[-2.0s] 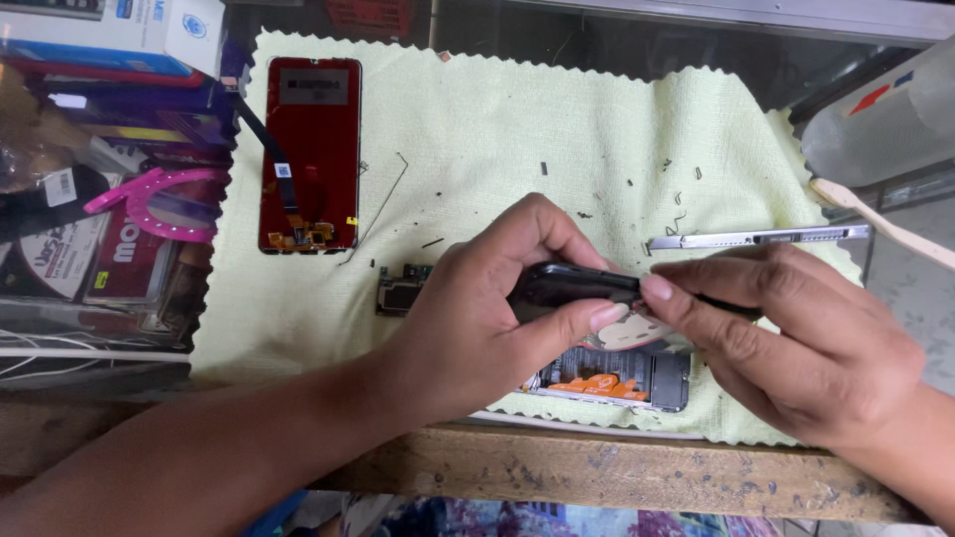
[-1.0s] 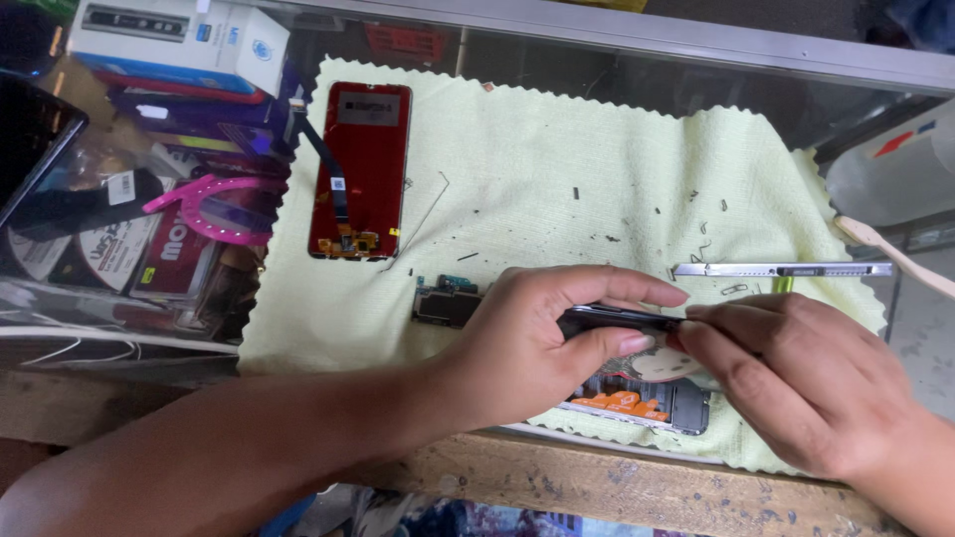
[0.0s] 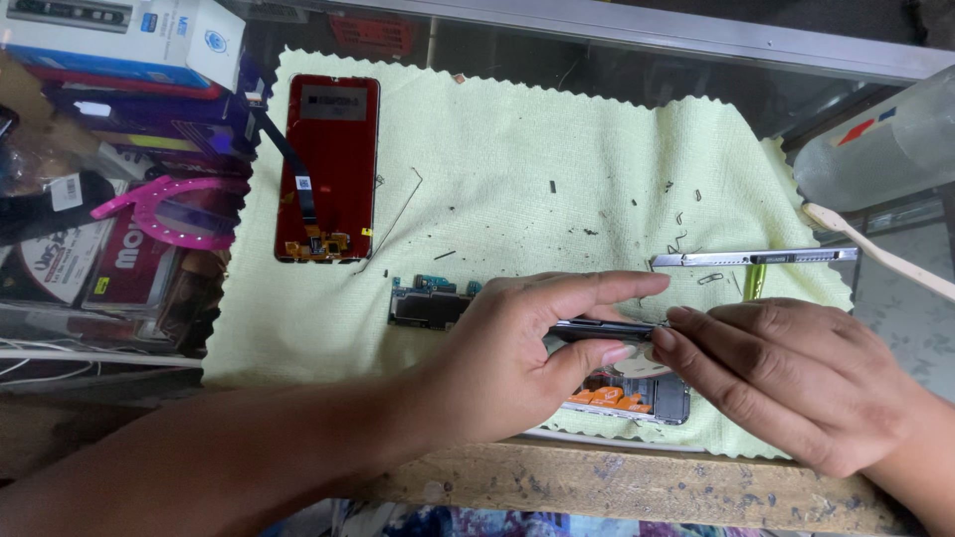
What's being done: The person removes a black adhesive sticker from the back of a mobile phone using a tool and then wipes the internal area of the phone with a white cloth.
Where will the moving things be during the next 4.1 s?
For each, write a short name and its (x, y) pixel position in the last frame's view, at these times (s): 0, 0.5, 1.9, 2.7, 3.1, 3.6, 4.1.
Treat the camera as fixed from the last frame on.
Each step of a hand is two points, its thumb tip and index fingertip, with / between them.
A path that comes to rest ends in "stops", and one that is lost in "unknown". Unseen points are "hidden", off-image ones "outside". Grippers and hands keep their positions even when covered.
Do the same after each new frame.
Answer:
left hand: (626, 348)/(670, 280) (626, 359)/(668, 297) (623, 355)/(662, 295) (620, 355)/(652, 312) (626, 360)/(666, 316) (625, 353)/(657, 313) (621, 351)/(654, 312)
right hand: (687, 361)/(666, 321) (696, 366)/(678, 327) (703, 380)/(668, 332) (677, 350)/(683, 322) (714, 372)/(678, 329) (672, 352)/(681, 326) (670, 336)/(699, 316)

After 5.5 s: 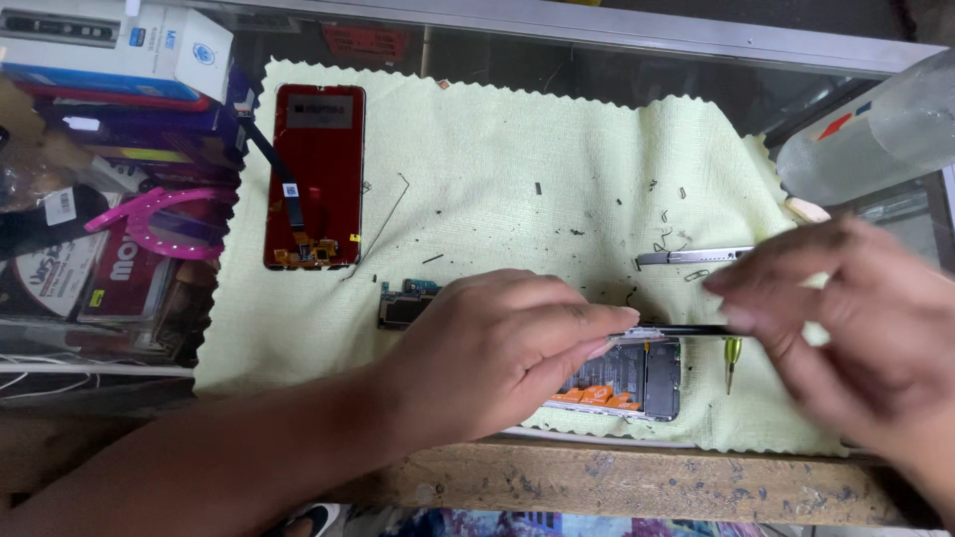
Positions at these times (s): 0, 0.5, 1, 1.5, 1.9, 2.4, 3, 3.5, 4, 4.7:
left hand: (597, 356)/(629, 318) (609, 368)/(637, 320) (608, 363)/(630, 319) (599, 361)/(630, 321) (594, 363)/(629, 323) (599, 369)/(627, 330) (585, 362)/(628, 325) (584, 360)/(623, 324) (589, 359)/(628, 321) (608, 360)/(647, 307)
right hand: (735, 314)/(722, 301) (676, 336)/(681, 308) (680, 358)/(650, 323) (676, 374)/(659, 333) (674, 374)/(660, 330) (687, 383)/(658, 336) (684, 374)/(678, 328) (683, 366)/(661, 330) (672, 363)/(682, 343) (674, 344)/(695, 319)

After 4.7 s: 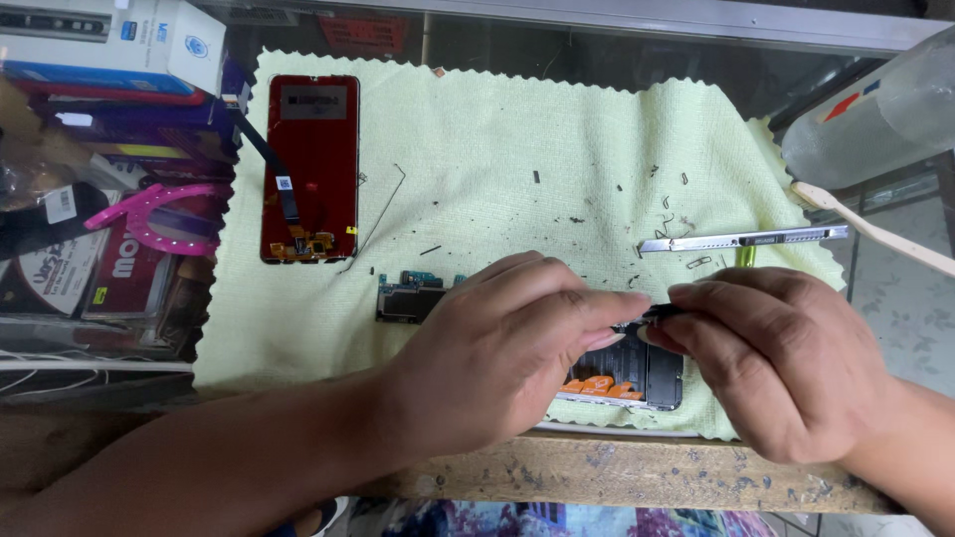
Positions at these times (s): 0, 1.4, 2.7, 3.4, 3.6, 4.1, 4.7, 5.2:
black phone back cover with Mickey Mouse sticker: (639, 321) (628, 300) (638, 352) (626, 375) (606, 386) (598, 387) stops
left hand: (603, 351)/(640, 297) (583, 319)/(605, 292) (632, 365)/(619, 346) (600, 365)/(615, 349) (594, 368)/(634, 334) (571, 363)/(595, 351) (579, 382)/(600, 344) (561, 373)/(603, 352)
right hand: (669, 334)/(690, 308) (673, 325)/(653, 284) (655, 378)/(617, 345) (635, 400)/(609, 380) (655, 401)/(611, 367) (620, 395)/(593, 371) (627, 393)/(596, 365) (629, 394)/(596, 367)

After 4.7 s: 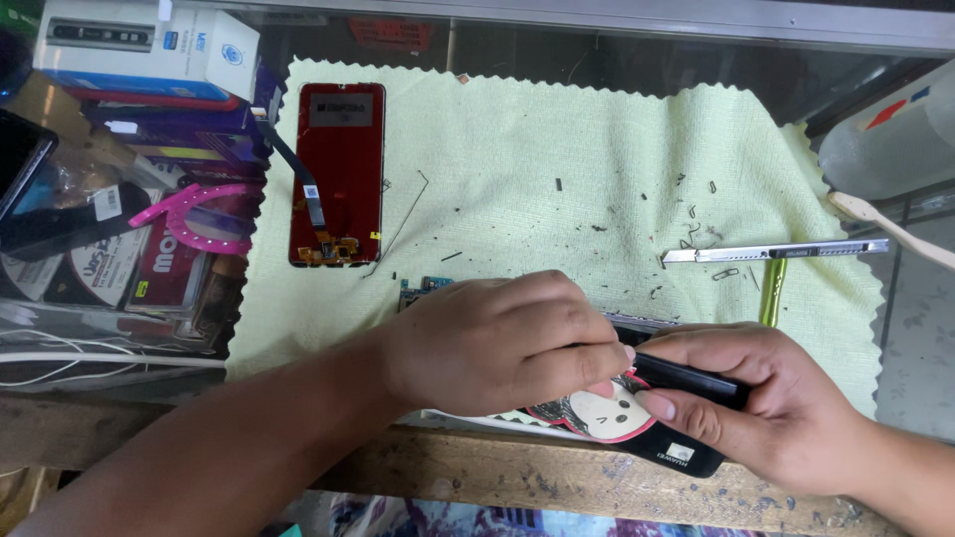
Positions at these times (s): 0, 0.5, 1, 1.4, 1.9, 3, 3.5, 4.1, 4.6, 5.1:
black phone back cover with Mickey Mouse sticker: (618, 397) (619, 400) (613, 397) (617, 387) (614, 393) (633, 398) (630, 408) (641, 408) (628, 403) (625, 405)
left hand: (606, 400)/(628, 363) (586, 389)/(631, 370) (592, 384)/(617, 368) (593, 386)/(612, 359) (577, 378)/(613, 352) (616, 403)/(610, 375) (620, 420)/(583, 396) (624, 428)/(586, 400) (613, 418)/(586, 391) (607, 419)/(585, 386)
right hand: (653, 410)/(622, 378) (655, 411)/(622, 381) (650, 406)/(628, 381) (665, 401)/(631, 375) (666, 403)/(634, 377) (697, 404)/(658, 383) (674, 410)/(658, 397) (699, 416)/(654, 390) (669, 409)/(654, 387) (689, 411)/(648, 384)

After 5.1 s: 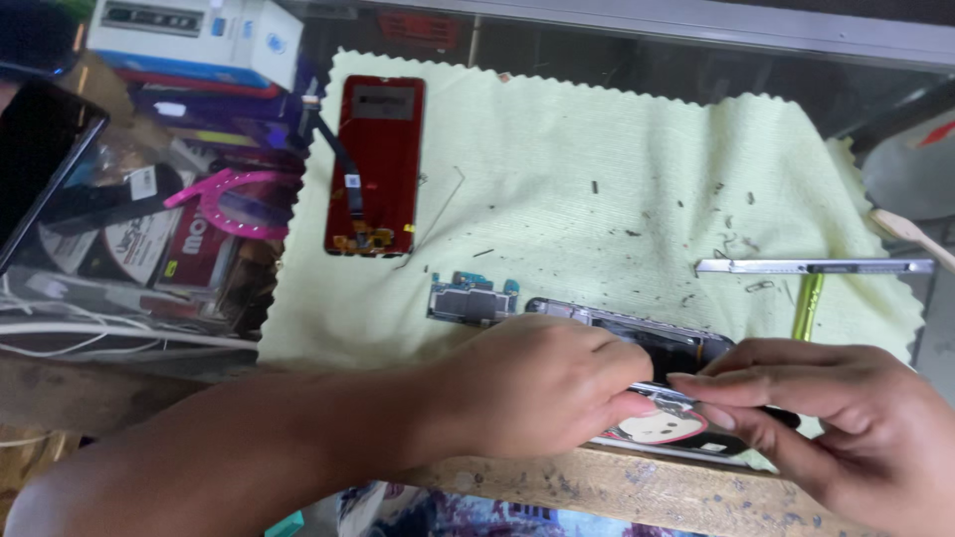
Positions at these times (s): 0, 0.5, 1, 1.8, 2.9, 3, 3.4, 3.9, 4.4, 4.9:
left hand: (644, 425)/(620, 389) (660, 422)/(627, 390) (643, 419)/(611, 391) (651, 422)/(613, 394) (646, 422)/(620, 392) (642, 424)/(610, 394) (648, 418)/(622, 391) (649, 422)/(614, 393) (640, 444)/(625, 398) (657, 441)/(620, 404)
right hand: (728, 421)/(685, 391) (711, 417)/(690, 393) (728, 421)/(694, 388) (708, 413)/(692, 395) (723, 422)/(693, 401) (737, 430)/(694, 392) (728, 425)/(701, 399) (695, 412)/(693, 391) (712, 431)/(693, 405) (678, 427)/(692, 402)

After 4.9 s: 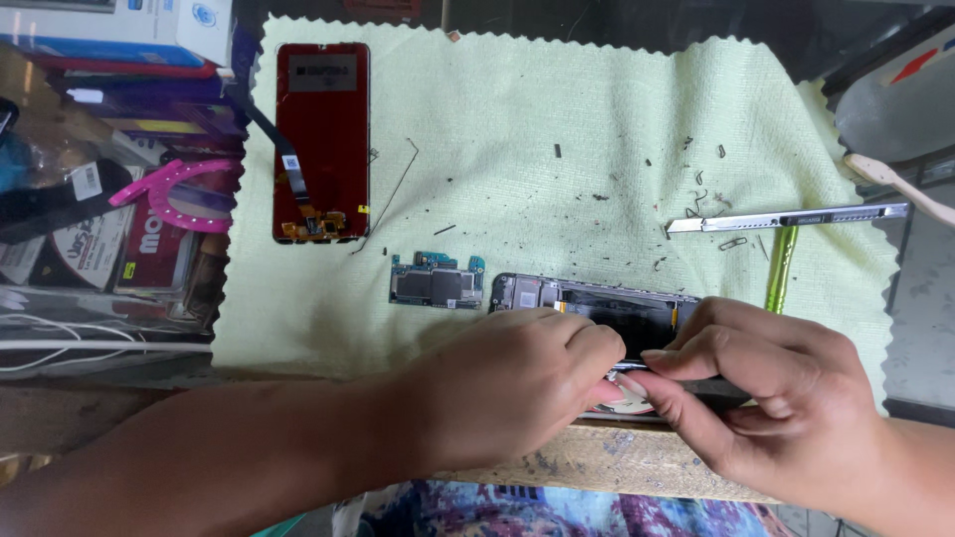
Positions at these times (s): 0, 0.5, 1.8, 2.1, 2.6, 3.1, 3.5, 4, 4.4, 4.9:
black phone back cover with Mickey Mouse sticker: (624, 386) (627, 384) (641, 372) (637, 359) (655, 384) (661, 398) (661, 298) (777, 116) (683, 203) (663, 240)
left hand: (622, 410)/(585, 376) (615, 403)/(577, 374) (611, 407)/(591, 412) (607, 410)/(597, 412) (622, 394)/(607, 395) (670, 415)/(590, 401) (580, 390)/(620, 383) (427, 104)/(457, 83) (542, 244)/(586, 191) (618, 319)/(629, 293)
right hand: (646, 393)/(659, 366) (676, 398)/(656, 373) (672, 394)/(666, 370) (698, 350)/(673, 323) (692, 383)/(653, 352) (684, 389)/(643, 353) (747, 294)/(718, 266) (888, 136)/(898, 95) (781, 228)/(778, 150) (672, 341)/(698, 271)

